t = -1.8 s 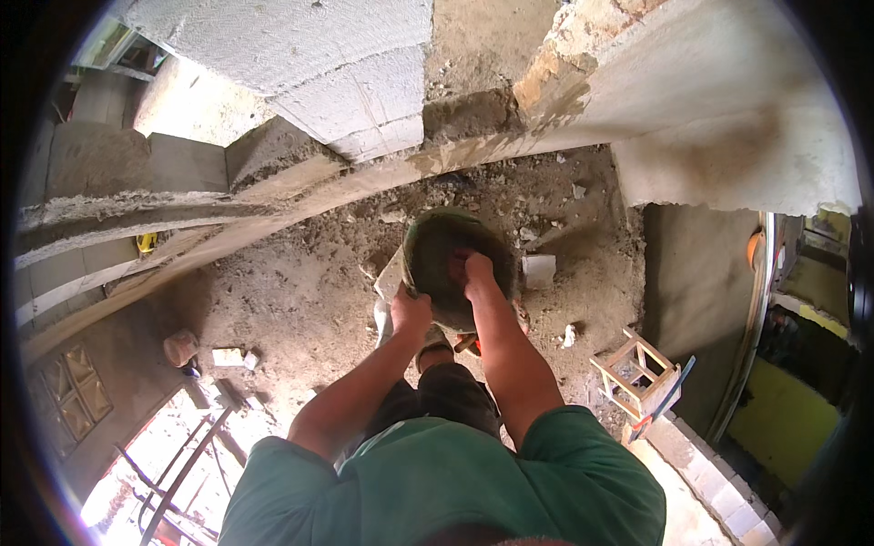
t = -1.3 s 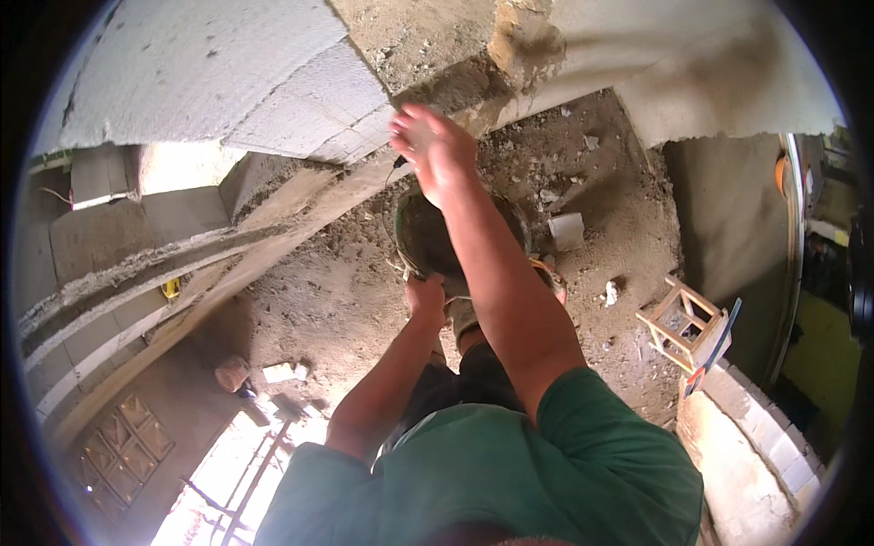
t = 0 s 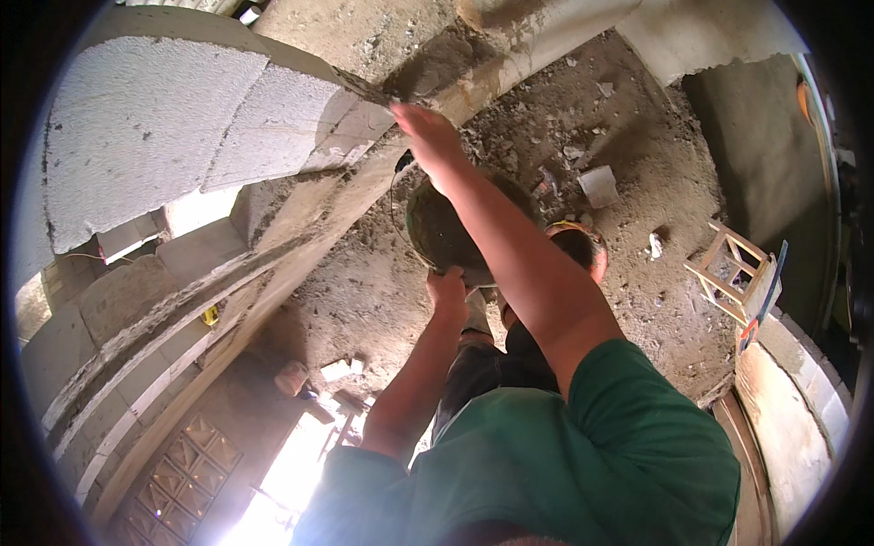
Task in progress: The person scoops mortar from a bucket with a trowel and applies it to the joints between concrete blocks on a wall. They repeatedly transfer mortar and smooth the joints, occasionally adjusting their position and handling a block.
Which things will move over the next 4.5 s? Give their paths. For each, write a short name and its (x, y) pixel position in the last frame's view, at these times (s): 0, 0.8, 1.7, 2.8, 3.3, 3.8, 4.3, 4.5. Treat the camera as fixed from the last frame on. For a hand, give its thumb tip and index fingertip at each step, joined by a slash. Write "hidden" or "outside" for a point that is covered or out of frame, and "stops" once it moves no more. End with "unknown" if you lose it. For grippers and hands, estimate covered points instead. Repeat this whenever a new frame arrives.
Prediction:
dark green water bucket: (467, 227) (491, 224) (491, 226) (487, 224) (513, 232) (491, 226) (507, 233) (492, 235)
left hand: (460, 266)/(451, 258) (483, 263)/(473, 251) (485, 265)/(477, 256) (476, 263)/(467, 256) (489, 272)/(478, 260) (476, 264)/(466, 254) (484, 274)/(474, 262) (478, 273)/(471, 263)
right hand: (401, 107)/(393, 113) (438, 104)/(423, 108) (485, 94)/(467, 94) (495, 44)/(484, 47) (517, 224)/(507, 221) (513, 47)/(498, 42) (506, 221)/(499, 222) (467, 162)/(452, 163)

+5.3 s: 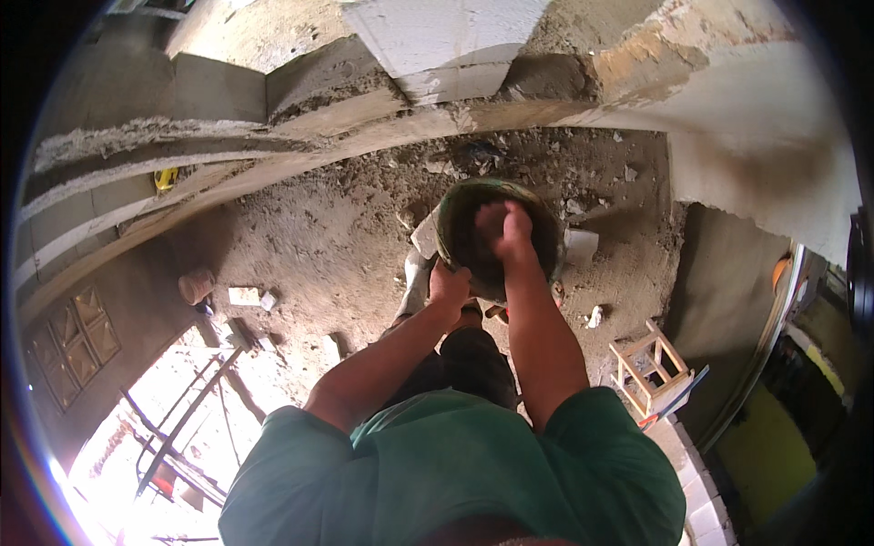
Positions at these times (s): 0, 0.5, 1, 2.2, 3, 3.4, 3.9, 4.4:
dark green water bucket: (497, 239) (474, 239) (474, 246) (489, 230) (517, 227) (513, 243) (514, 242) (517, 251)
left hand: (469, 269)/(461, 255) (450, 269)/(440, 255) (455, 269)/(447, 258) (455, 260)/(449, 245) (475, 252)/(467, 240) (465, 268)/(459, 253) (472, 267)/(468, 254) (470, 272)/(464, 259)
right hand: (505, 203)/(491, 196) (491, 207)/(482, 208) (504, 138)/(468, 118) (535, 151)/(514, 141) (696, 119)/(661, 82) (521, 210)/(511, 207) (540, 146)/(518, 136) (497, 230)/(490, 232)

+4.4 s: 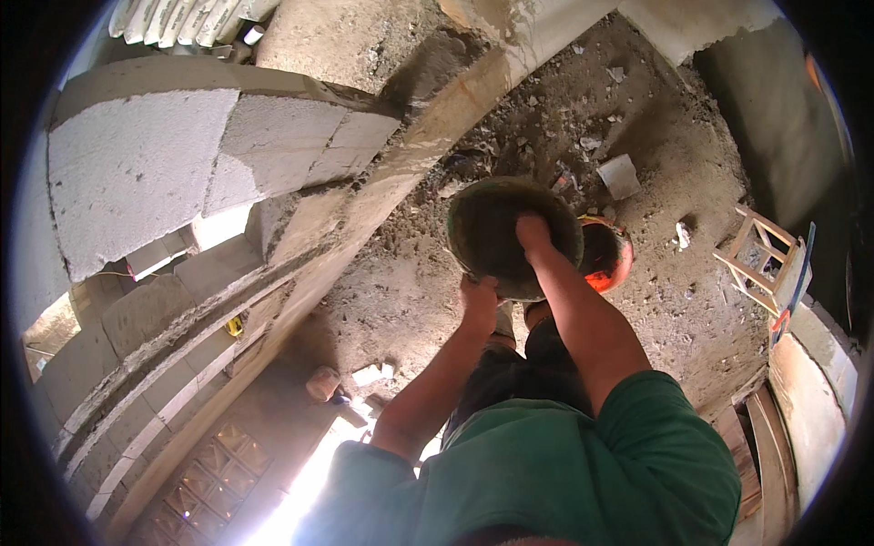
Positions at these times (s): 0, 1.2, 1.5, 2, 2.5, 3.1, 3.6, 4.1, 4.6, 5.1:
dark green water bucket: (512, 238) (511, 249) (502, 242) (422, 268) (405, 283) (410, 284) (415, 293) stops
trowel with wooden handle: (571, 284) (571, 284) (571, 284) (571, 284) (571, 284) (582, 276) (597, 273) stops
left hand: (494, 276)/(486, 267) (492, 285)/(482, 272) (487, 278)/(480, 268) (419, 305)/(409, 298) (401, 306)/(394, 305) (404, 300)/(398, 304) (481, 247)/(448, 227) (561, 259)/(551, 243) (558, 251)/(554, 241) (576, 256)/(575, 246)
right hand: (513, 219)/(511, 223) (510, 230)/(512, 233) (487, 189)/(478, 200) (559, 124)/(562, 117) (597, 283)/(603, 289) (574, 282)/(577, 288) (593, 289)/(600, 282) (600, 294)/(600, 287) (605, 300)/(606, 289) (602, 295)/(607, 282)

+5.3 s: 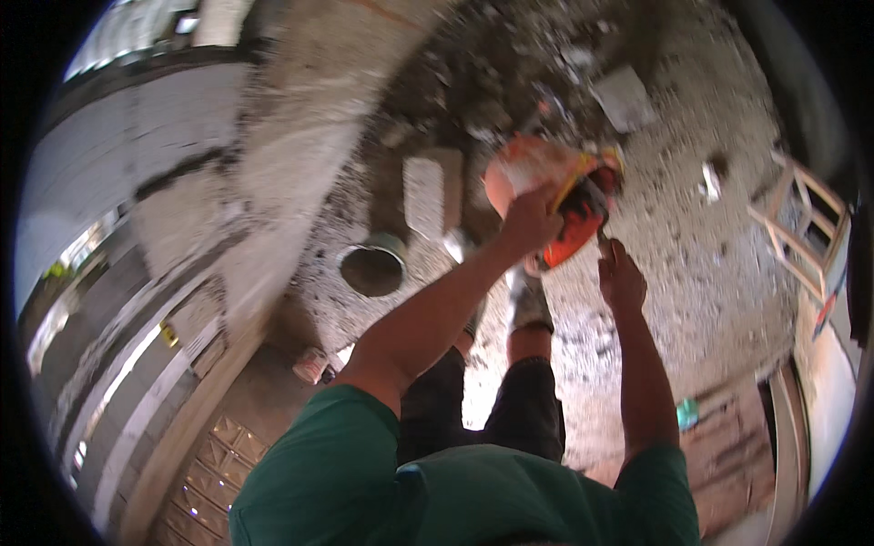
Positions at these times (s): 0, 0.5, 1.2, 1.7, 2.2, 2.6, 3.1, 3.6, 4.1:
orange bucket with yellow handle: (553, 199) (481, 193) (294, 262) (251, 288) (256, 209) (315, 231) (427, 245) (431, 224) (438, 232)
trowel with wooden handle: (601, 235) (529, 213) (436, 206) (321, 243) (306, 244) (270, 35) outside (295, 2) outside
left hand: (554, 217)/(554, 193) (422, 202)/(418, 187) (227, 261)/(213, 262) (181, 255)/(171, 256) (221, 246)/(217, 240) (282, 283)/(277, 268) (387, 305)/(378, 292) (395, 290)/(388, 291) (399, 293)/(392, 297)
right hand: (602, 259)/(610, 238) (573, 262)/(559, 218) (484, 274)/(493, 220) (380, 306)/(382, 276) (441, 328)/(441, 289) (461, 8)/(453, 1) outside (389, 19)/outside outside

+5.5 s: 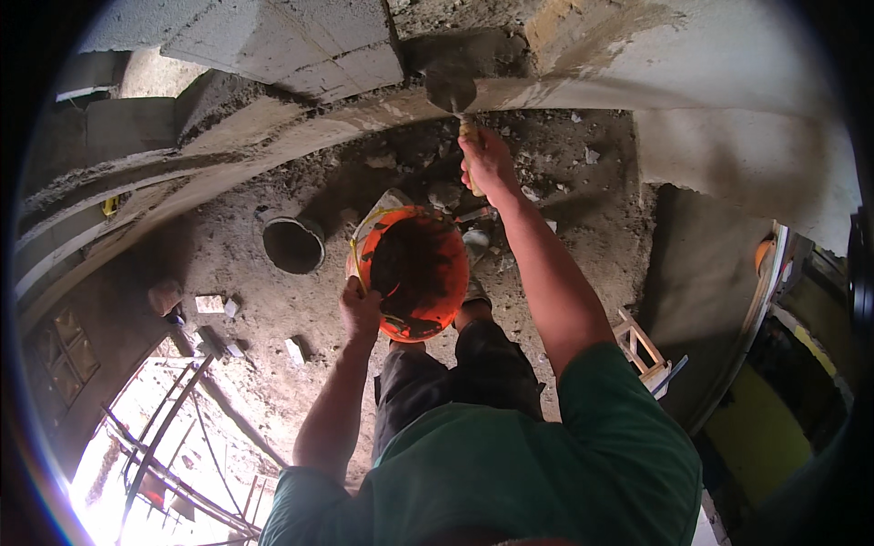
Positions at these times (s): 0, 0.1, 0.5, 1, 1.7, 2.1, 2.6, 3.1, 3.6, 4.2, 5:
orange bucket with yellow handle: (410, 272) (409, 272) (410, 268) (405, 248) (369, 241) (369, 272) (356, 232) (335, 240) (368, 270) (377, 269) (378, 228)
trowel with wooden handle: (453, 93) (446, 93) (473, 93) (502, 173) (407, 251) (395, 264) (350, 271) (428, 143) (381, 105) (385, 106) (408, 230)
left hand: (371, 297)/(369, 291) (372, 295)/(366, 294) (374, 293)/(367, 291) (356, 265)/(353, 260) (303, 263)/(298, 265) (319, 287)/(303, 295) (280, 256)/(278, 250) (285, 267)/(278, 257) (329, 291)/(322, 287) (337, 287)/(329, 273) (337, 244)/(334, 244)
right hand: (461, 138)/(463, 141) (454, 141)/(457, 143) (481, 155)/(493, 147) (531, 250)/(543, 225) (435, 287)/(421, 264) (408, 289)/(408, 268) (390, 311)/(376, 300) (425, 231)/(431, 206) (370, 180)/(380, 162) (367, 197)/(378, 176) (422, 243)/(426, 223)

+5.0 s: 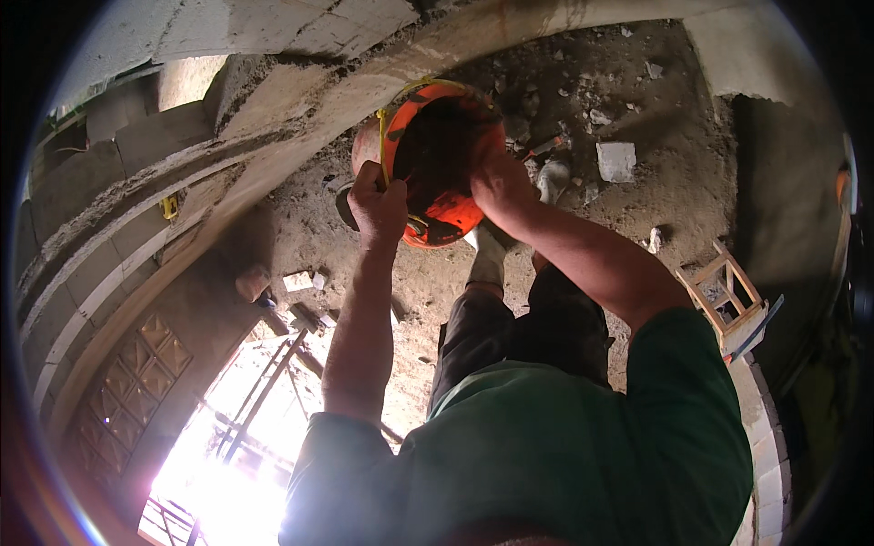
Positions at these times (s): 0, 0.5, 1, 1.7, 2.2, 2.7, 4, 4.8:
orange bucket with yellow handle: (432, 161) (436, 168) (435, 154) (451, 172) (483, 176) (476, 173) (461, 148) (446, 154)
trowel with wooden handle: (468, 161) (471, 180) (430, 190) (555, 56) outside outside (482, 161) (486, 220)
left hand: (392, 185)/(388, 185) (410, 180)/(403, 183) (372, 170)/(366, 169) (404, 200)/(400, 199) (435, 203)/(434, 190) (437, 193)/(431, 195) (411, 162)/(409, 158) (387, 181)/(384, 177)
right hand: (486, 172)/(486, 151) (493, 185)/(495, 175) (478, 229)/(463, 200) (623, 123)/(609, 106) (684, 52)/(660, 52) (633, 0)/(611, 2) (512, 184)/(511, 181) (526, 248)/(526, 245)

